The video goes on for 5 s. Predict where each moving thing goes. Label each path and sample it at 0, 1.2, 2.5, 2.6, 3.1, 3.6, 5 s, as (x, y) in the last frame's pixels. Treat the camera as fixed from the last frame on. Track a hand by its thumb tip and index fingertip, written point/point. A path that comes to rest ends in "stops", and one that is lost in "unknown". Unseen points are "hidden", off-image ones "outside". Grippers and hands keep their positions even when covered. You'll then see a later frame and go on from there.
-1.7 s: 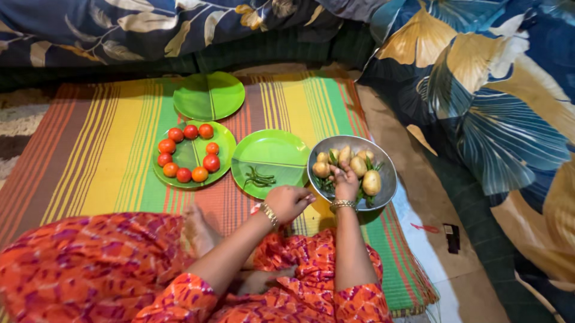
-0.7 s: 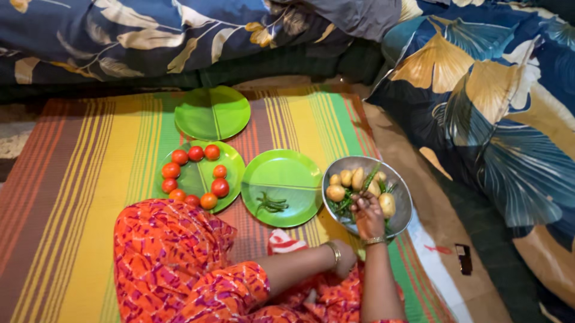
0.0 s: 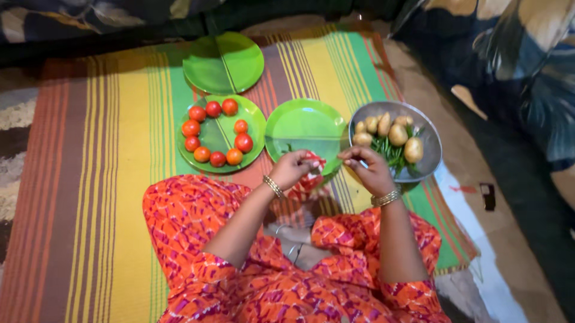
red and white cloth: (310, 176) (313, 172) (317, 175) (318, 176) (320, 186) (320, 189) (316, 183)
long green chili: (332, 167) (307, 177) (312, 186) (310, 187) (326, 163) (329, 165) (308, 196)
left hand: (316, 163)/(318, 162) (305, 165)/(311, 165) (317, 175)/(320, 169) (316, 175)/(320, 169) (320, 177)/(324, 184) (318, 180)/(322, 187) (314, 173)/(318, 181)
right hand: (347, 161)/(346, 159) (322, 160)/(324, 157) (324, 161)/(323, 157) (325, 161)/(326, 158) (336, 156)/(338, 154) (344, 155)/(346, 153) (320, 165)/(321, 162)

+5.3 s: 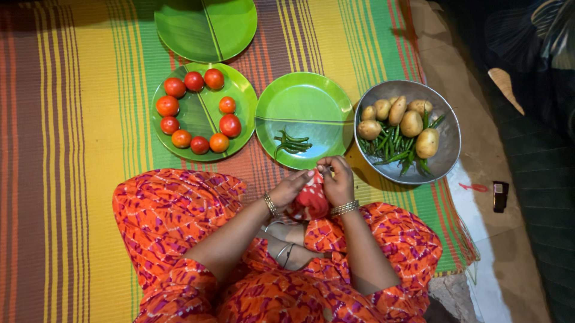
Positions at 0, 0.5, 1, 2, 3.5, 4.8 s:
red and white cloth: (311, 197) (313, 198) (318, 202) (292, 172) (292, 186) (292, 184)
long green chili: (310, 192) (325, 176) (329, 165) (287, 169) (297, 159) hidden
left hand: (311, 172)/(319, 176) (313, 172)/(321, 176) (314, 177)/(322, 181) (278, 149)/(292, 149) (288, 155)/(302, 156) (295, 157)/(294, 154)
right hand: (320, 166)/(322, 163) (328, 163)/(329, 159) (340, 157)/(342, 154) (299, 184)/(302, 180) (299, 179)/(300, 174) (296, 180)/(299, 172)

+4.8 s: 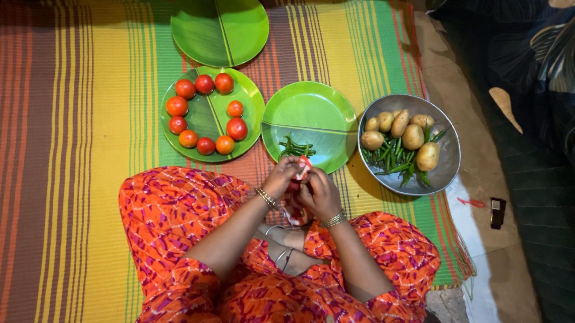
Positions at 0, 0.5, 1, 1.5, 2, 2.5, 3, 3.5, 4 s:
red and white cloth: (297, 190) (294, 192) (294, 185) (293, 187) (297, 195) (298, 192) (313, 200) stops
long green chili: hidden hidden hidden hidden (290, 188) (294, 198) (305, 202) (296, 194) (295, 196)
left hand: (302, 164)/(302, 161) (287, 167)/(294, 168) (287, 166)/(291, 169) (286, 163)/(291, 166) (288, 157)/(292, 162) (289, 162)/(297, 164) (312, 183)/(320, 182) (302, 173)/(310, 173) (301, 171)/(310, 170)
right hand: (302, 186)/(306, 178) (298, 190)/(298, 186) (297, 196)/(297, 190) (291, 203)/(296, 197) (304, 200)/(302, 197) (319, 191)/(319, 195) (324, 178)/(325, 178) (358, 303)/(356, 287) (414, 282)/(415, 284)

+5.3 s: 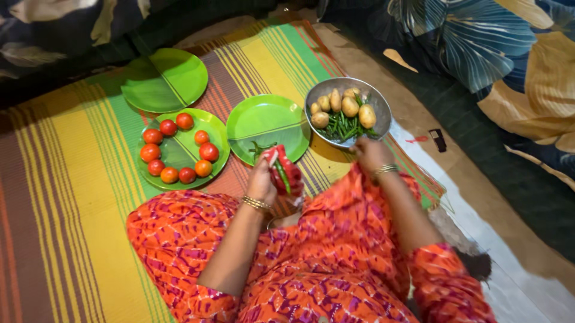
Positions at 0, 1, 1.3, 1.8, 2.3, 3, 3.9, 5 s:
red and white cloth: (287, 174) (298, 185) (300, 185) (298, 182) (299, 181) (298, 181) (276, 165) (281, 164)
long green chili: (283, 177) hidden hidden (292, 149) (295, 146) (299, 133) hidden (283, 154)
left hand: (270, 155)/(275, 151) (285, 159)/(290, 167) (288, 162)/(288, 174) (290, 156)/(290, 170) (287, 155)/(287, 167) (281, 154)/(285, 166) (273, 157)/(275, 154) (270, 151)/(272, 149)
right hand: (352, 149)/(356, 148) (289, 159)/(290, 159) (291, 154)/(292, 155) (295, 142)/(297, 142) (309, 131)/(309, 133) (312, 126)/(309, 128) (276, 159)/(276, 152) (294, 152)/(291, 152)

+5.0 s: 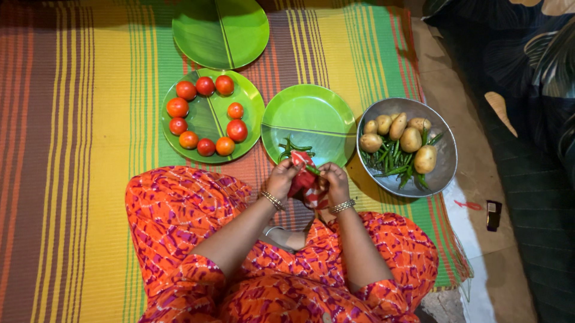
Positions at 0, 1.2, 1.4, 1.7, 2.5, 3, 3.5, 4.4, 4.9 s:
red and white cloth: (305, 182) (312, 187) (312, 187) (312, 187) (309, 188) (306, 195) (308, 196) (315, 200) (302, 184)
long green chili: (312, 170) (327, 167) (326, 167) (325, 166) (322, 178) (304, 191) (310, 183) (319, 169) (313, 165)
left hand: (300, 164)/(302, 163) (312, 179)/(314, 168) (310, 179)/(313, 167) (311, 178)/(314, 164) (296, 171)/(300, 163) (303, 167)/(308, 167) (311, 175)/(313, 181) (312, 175)/(312, 185) (295, 164)/(303, 163)
right hand: (324, 172)/(320, 172) (341, 158)/(337, 162) (340, 158)/(337, 163) (336, 158)/(334, 163) (337, 161)/(335, 165) (308, 175)/(307, 173) (314, 171)/(313, 171) (333, 160)/(333, 161) (313, 167)/(317, 162)

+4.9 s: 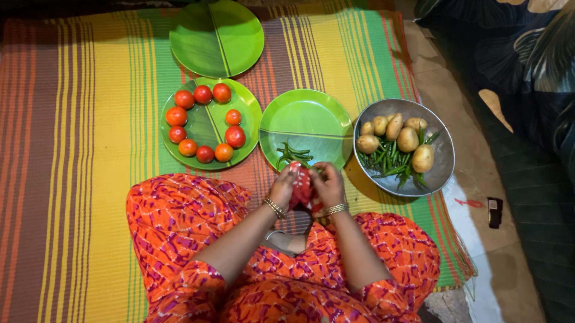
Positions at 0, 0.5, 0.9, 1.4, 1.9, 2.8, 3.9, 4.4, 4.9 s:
red and white cloth: (302, 188) (330, 203) (304, 198) (306, 201) (312, 207) (312, 214) (314, 218) stops
long green chili: (312, 169) (302, 184) (294, 198) (307, 185) (325, 156) (309, 169) (297, 158) (292, 163) (294, 163)
left hand: (294, 168)/(302, 166) (285, 170)/(289, 167) (284, 169)/(288, 165) (289, 167)/(295, 165) (300, 194)/(294, 172) (303, 192)/(298, 187) (312, 201)/(311, 195) stops
right hand: (311, 170)/(316, 165) (290, 200)/(292, 189) (293, 202)/(293, 195) (322, 183)/(322, 179) (340, 166)/(339, 161) (326, 173)/(330, 164) (308, 170)/(310, 155) (304, 172)/(305, 167) (327, 161)/(326, 153)

